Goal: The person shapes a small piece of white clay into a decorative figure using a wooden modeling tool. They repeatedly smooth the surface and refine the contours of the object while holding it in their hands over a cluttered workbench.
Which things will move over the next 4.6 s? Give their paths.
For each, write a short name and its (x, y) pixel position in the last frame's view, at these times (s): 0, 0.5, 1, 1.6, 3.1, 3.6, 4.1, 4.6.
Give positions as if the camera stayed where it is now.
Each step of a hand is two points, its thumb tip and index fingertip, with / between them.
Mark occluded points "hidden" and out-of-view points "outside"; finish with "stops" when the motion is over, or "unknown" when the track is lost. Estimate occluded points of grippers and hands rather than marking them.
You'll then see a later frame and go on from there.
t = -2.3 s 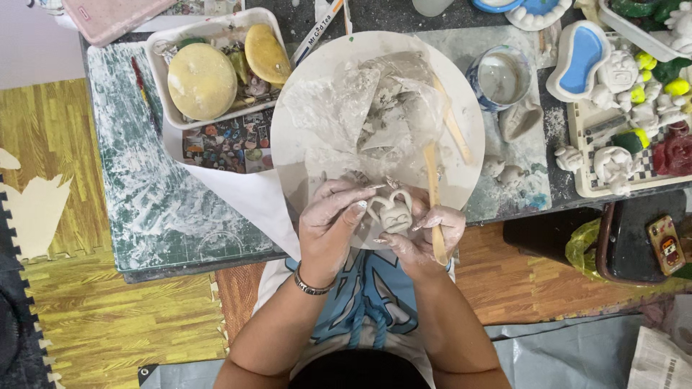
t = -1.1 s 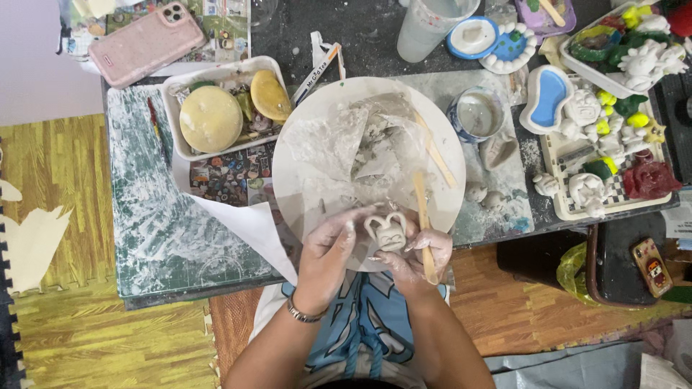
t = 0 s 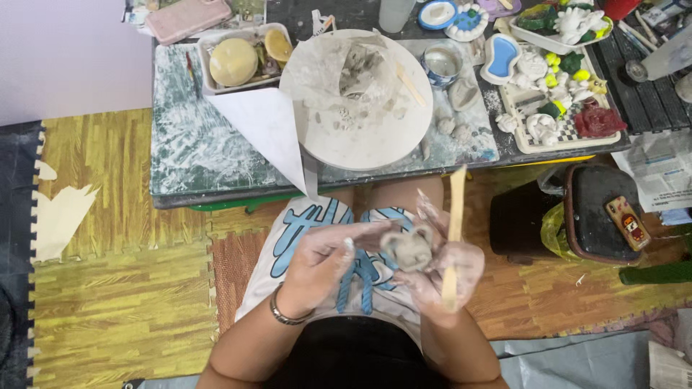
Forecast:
small clay figure with looped ears: (409, 249) (395, 269) (391, 266) (386, 255) (384, 251) (379, 252) (382, 247) (380, 241)
long wooden modeling tool: (454, 238) (445, 253) (434, 247) (427, 238) (422, 238) (417, 236) (425, 239) (426, 234)
left hand: (351, 243)/(385, 226) (355, 251)/(390, 256) (359, 261)/(384, 260) (352, 253)/(377, 231) (367, 267)/(367, 237) (360, 262)/(363, 236) (332, 245)/(345, 200) (358, 255)/(371, 258)
right hand: (401, 282)/(431, 263) (386, 304)/(424, 280) (389, 300)/(422, 265) (381, 285)/(409, 258) (384, 285)/(411, 255) (378, 282)/(405, 252) (379, 276)/(409, 253) (371, 267)/(409, 247)

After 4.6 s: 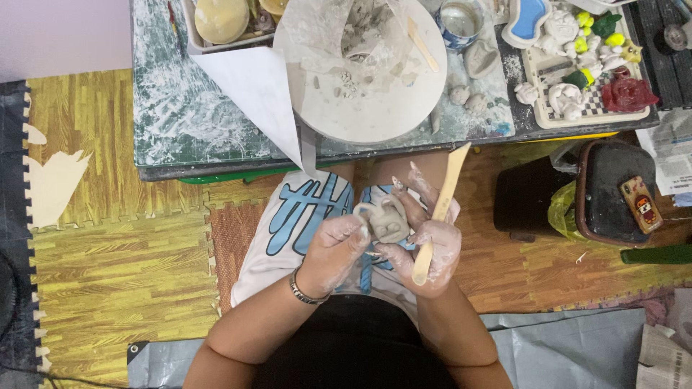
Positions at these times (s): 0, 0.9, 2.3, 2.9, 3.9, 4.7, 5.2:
small clay figure with looped ears: (385, 219) (361, 178) (347, 135) (350, 139) (350, 138) (349, 138) (357, 140)
long wooden modeling tool: (441, 213) (488, 157) (418, 132) (418, 135) (417, 134) (417, 135) (404, 121)
left hand: (360, 235)/(375, 237) (346, 190)/(365, 180) (334, 141)/(349, 138) (339, 146)/(351, 142) (338, 145)/(350, 139) (337, 144)/(349, 138) (343, 145)/(357, 145)
right hand: (376, 252)/(420, 228) (515, 181)/(489, 165) (461, 118)/(441, 135) (460, 123)/(439, 138) (458, 125)/(436, 141) (459, 123)/(436, 144) (381, 148)/(394, 144)

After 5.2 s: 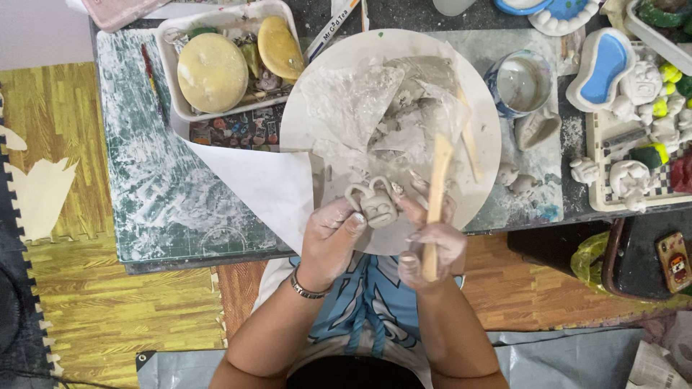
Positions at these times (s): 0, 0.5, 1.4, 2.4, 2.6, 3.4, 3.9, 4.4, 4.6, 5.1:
small clay figure with looped ears: (374, 203) (379, 206) (366, 195) (393, 203) (401, 205) (401, 212) (408, 210) stops
long wooden modeling tool: (436, 207) (439, 210) (435, 226) (452, 210) (455, 206) (454, 206) (459, 206) stops
left hand: (357, 217)/(374, 204) (364, 220)/(376, 209) (352, 206)/(368, 186) (359, 226)/(390, 216) (356, 229)/(387, 214) (371, 220)/(382, 196) (380, 230)/(385, 205) (378, 225)/(383, 210) (377, 225)/(381, 211) (374, 227)/(377, 204)
right hand: (404, 248)/(420, 230) (383, 248)/(419, 234) (382, 243)/(410, 247) (380, 242)/(433, 224) (379, 224)/(436, 212) (391, 237)/(437, 215) (395, 235)/(441, 219) (393, 235)/(439, 222) (393, 235)/(440, 221) (398, 236)/(445, 218)

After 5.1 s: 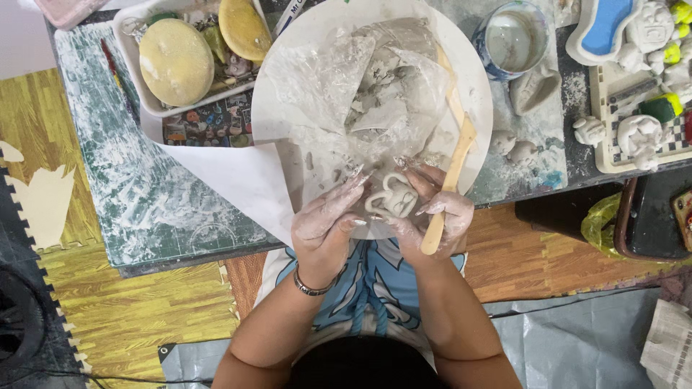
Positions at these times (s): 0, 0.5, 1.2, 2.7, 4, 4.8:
small clay figure with looped ears: (395, 197) (390, 199) (383, 203) (398, 197) (389, 199) (377, 191)
left hand: (358, 214)/(360, 190) (361, 215)/(366, 199) (367, 215)/(369, 189) (356, 205)/(364, 174) (360, 207)/(366, 176) (364, 205)/(372, 191)
right hand: (385, 222)/(434, 199) (377, 224)/(427, 204) (384, 215)/(415, 209) (382, 218)/(435, 203) (377, 217)/(426, 203) (392, 221)/(440, 205)

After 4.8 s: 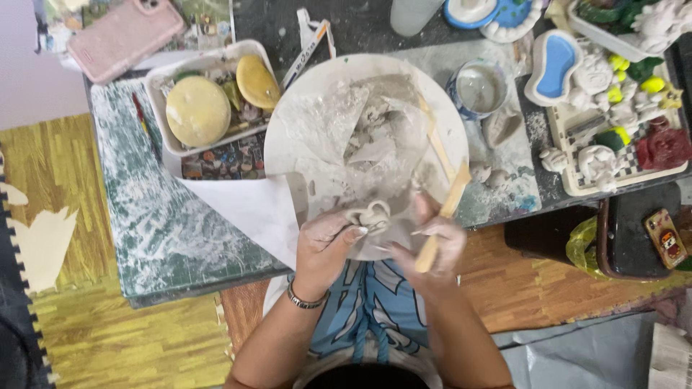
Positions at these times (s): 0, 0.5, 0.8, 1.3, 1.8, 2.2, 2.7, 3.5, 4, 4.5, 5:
small clay figure with looped ears: (371, 218) (354, 213) (352, 211) (374, 222) stops
long wooden modeling tool: (444, 216) outside (461, 30) (455, 182) (446, 188) (446, 189) (451, 187) (452, 184) (450, 188) (446, 191) (452, 186)
left hand: (360, 231)/(366, 218) (340, 221)/(346, 219) (339, 218)/(345, 213) (364, 232)/(363, 222) stops
right hand: (386, 244)/(427, 227) outside (547, 34)/(547, 12) (505, 164)/(472, 177) (493, 173)/(459, 185) (495, 176)/(462, 187) (500, 173)/(464, 185) (502, 171)/(466, 182) (497, 173)/(461, 183) (493, 176)/(459, 188) (501, 175)/(466, 186)

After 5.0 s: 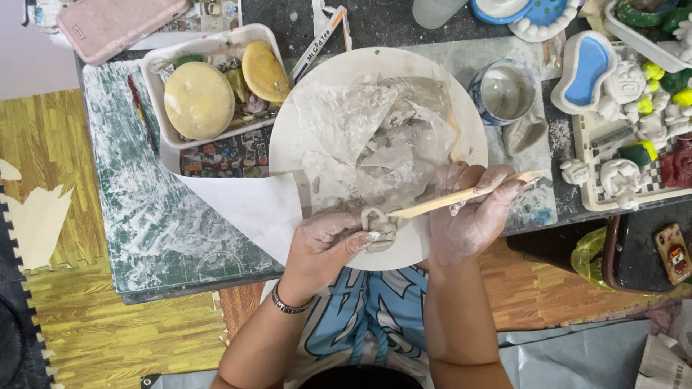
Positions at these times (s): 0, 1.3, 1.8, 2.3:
small clay figure with looped ears: (378, 229) (378, 230) (367, 215) (392, 268)
long wooden modeling tool: (466, 194) (456, 191) (438, 196) (456, 253)
left hand: (367, 238)/(371, 222) (363, 238)/(367, 226) (354, 227)/(365, 215) (337, 268)/(373, 258)
right hand: (521, 187)/(481, 195) (504, 230)/(458, 207) (354, 253)/(387, 214) (378, 296)/(400, 241)

